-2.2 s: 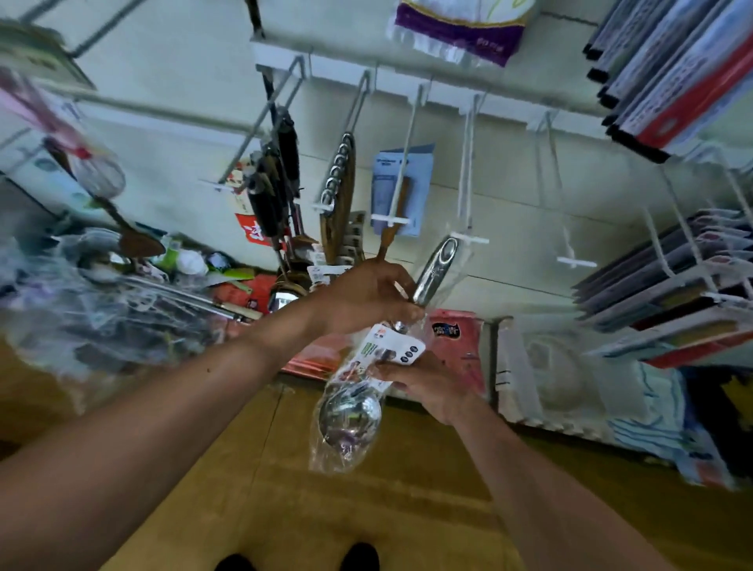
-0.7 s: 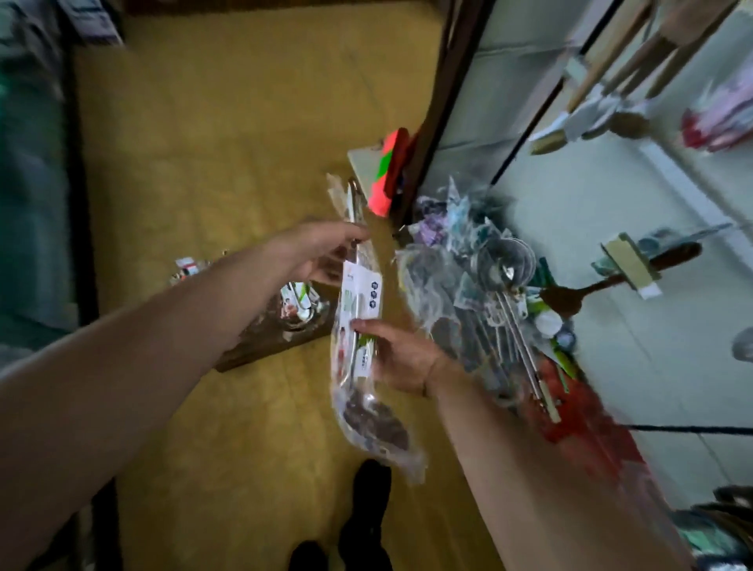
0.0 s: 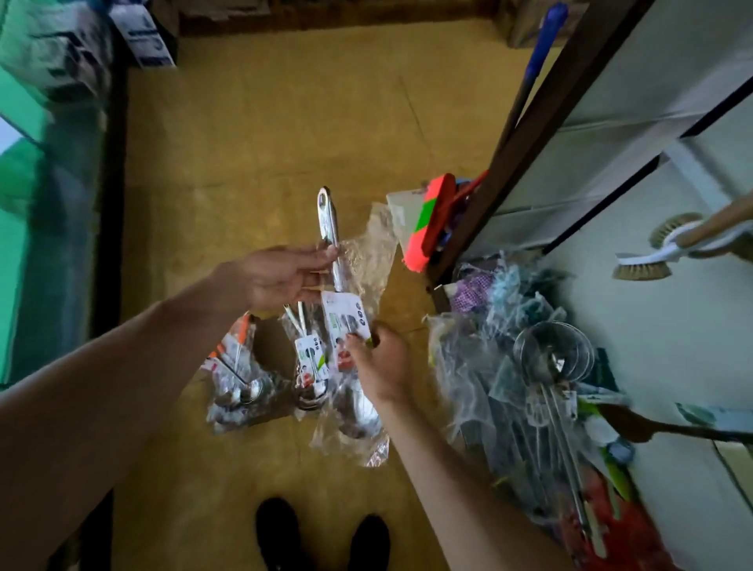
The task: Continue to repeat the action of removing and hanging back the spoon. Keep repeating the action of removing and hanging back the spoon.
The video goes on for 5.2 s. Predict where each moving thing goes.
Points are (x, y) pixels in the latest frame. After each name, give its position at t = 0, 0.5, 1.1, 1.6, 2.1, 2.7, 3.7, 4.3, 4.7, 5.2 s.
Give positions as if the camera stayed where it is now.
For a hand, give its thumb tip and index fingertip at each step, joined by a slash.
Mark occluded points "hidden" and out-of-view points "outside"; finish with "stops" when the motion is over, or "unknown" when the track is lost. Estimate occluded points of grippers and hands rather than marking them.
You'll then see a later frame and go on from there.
steel ladle in clear plastic wrap: (346, 324) (311, 273) (310, 353) stops
left hand: (347, 256)/(347, 257) (287, 233)/(302, 230) (309, 309)/(304, 314) (307, 302)/(298, 293) (331, 195)/(324, 165) (565, 358)/(562, 297) unknown
right hand: (348, 331)/(352, 340) (310, 278)/(320, 282) (304, 349)/(311, 352) (314, 341)/(329, 347) (342, 221)/(372, 214) (570, 378)/(616, 384) unknown

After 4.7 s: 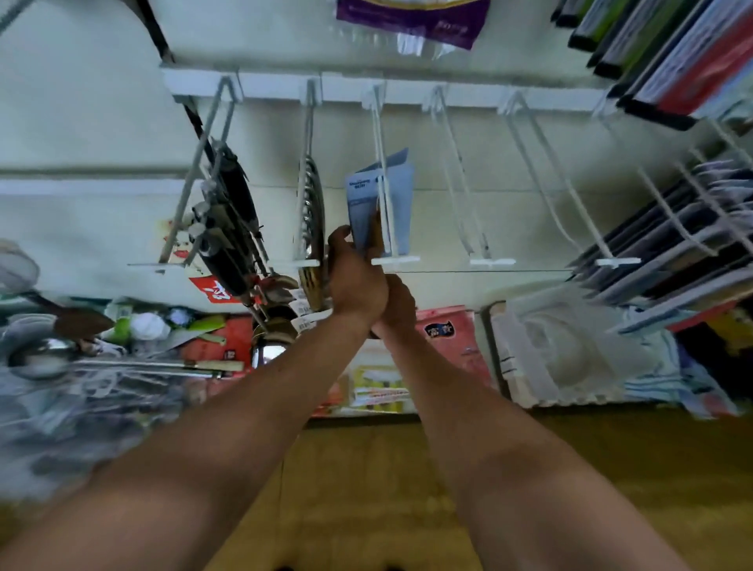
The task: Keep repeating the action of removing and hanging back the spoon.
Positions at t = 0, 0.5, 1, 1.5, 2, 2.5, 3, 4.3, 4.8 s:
wooden-handled spatula with blue card: (376, 253) (375, 276) (393, 307) (391, 354) (321, 416) (129, 561) outside outside outside
left hand: (379, 242)/(356, 232) (389, 249)/(371, 260) (400, 260)/(412, 264) (397, 327)/(402, 310) (292, 390)/(296, 371) outside/(18, 494) outside outside outside
right hand: (368, 291)/(374, 292) (378, 293)/(373, 297) (398, 322)/(391, 312) (396, 377)/(386, 367) (315, 449)/(305, 444) outside outside outside outside

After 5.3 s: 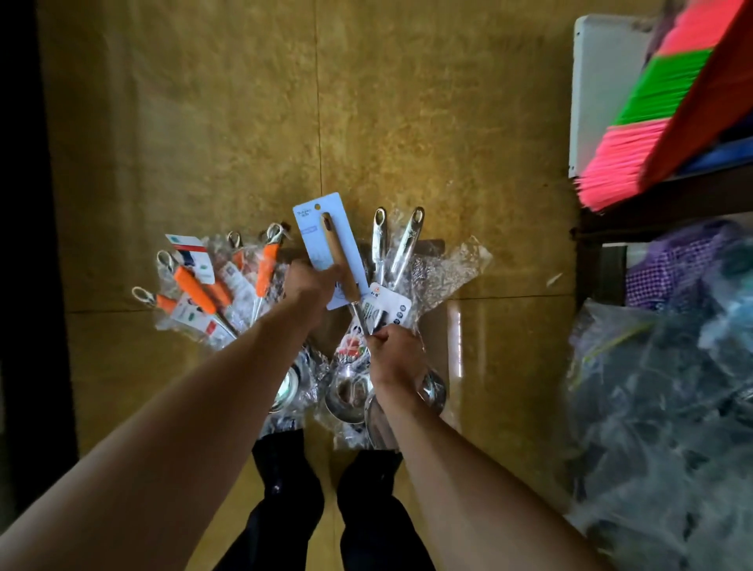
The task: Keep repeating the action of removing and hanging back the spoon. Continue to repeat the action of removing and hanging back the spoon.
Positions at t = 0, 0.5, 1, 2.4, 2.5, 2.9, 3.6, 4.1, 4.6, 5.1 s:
wooden-handled spatula with blue card: (362, 324) (344, 307) stops
left hand: (348, 269)/(340, 271) (341, 226)/(315, 209) unknown
right hand: (369, 333)/(375, 335) (396, 314)/(410, 307) unknown

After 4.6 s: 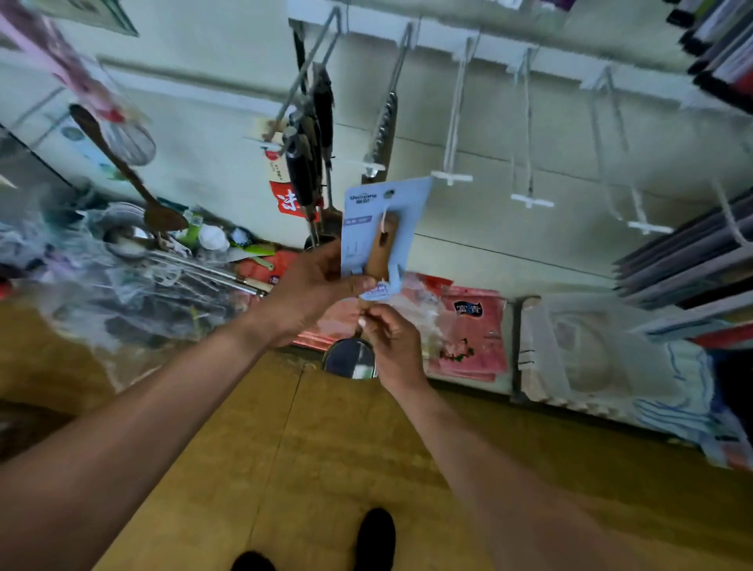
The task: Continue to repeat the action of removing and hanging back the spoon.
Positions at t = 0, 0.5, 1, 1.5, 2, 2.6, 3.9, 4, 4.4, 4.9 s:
wooden-handled spatula with blue card and round sticker: (371, 294) (33, 379) outside outside outside outside outside outside outside outside
left hand: (371, 285)/(377, 256) outside/(22, 311) outside outside outside outside outside outside outside outside
right hand: (360, 322)/(357, 315) (76, 391)/(61, 388) outside outside outside outside outside outside outside outside

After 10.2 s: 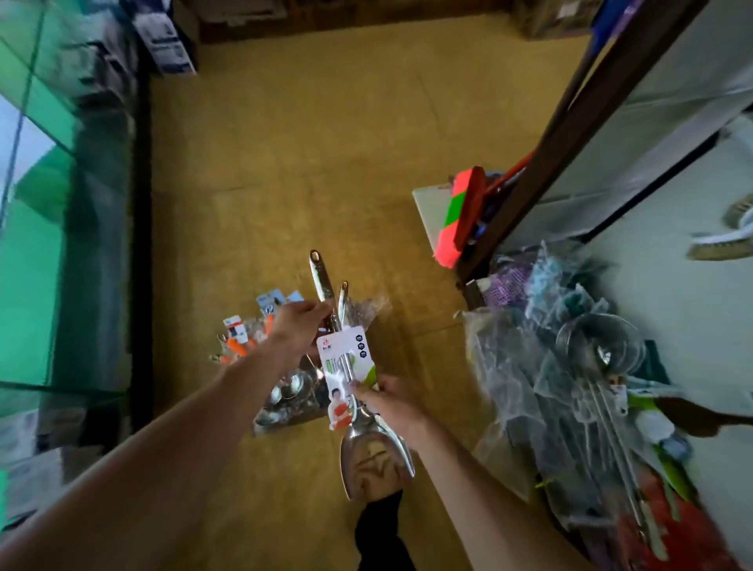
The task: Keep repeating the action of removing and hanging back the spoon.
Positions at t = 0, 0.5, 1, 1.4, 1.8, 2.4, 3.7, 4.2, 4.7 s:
all-steel spatula with white label: (342, 353) (341, 334) (316, 345) (316, 346) (318, 340) (329, 314) hidden hidden hidden
left hand: (332, 301)/(331, 316) (330, 316)/(327, 315) (303, 330)/(300, 334) (308, 334)/(306, 340) (312, 341)/(304, 333) (366, 261)/(354, 240) outside unknown
right hand: (350, 391)/(349, 388) (351, 357)/(358, 353) (324, 357)/(336, 351) (329, 364)/(337, 364) (338, 360)/(342, 353) (372, 273)/(394, 258) outside unknown

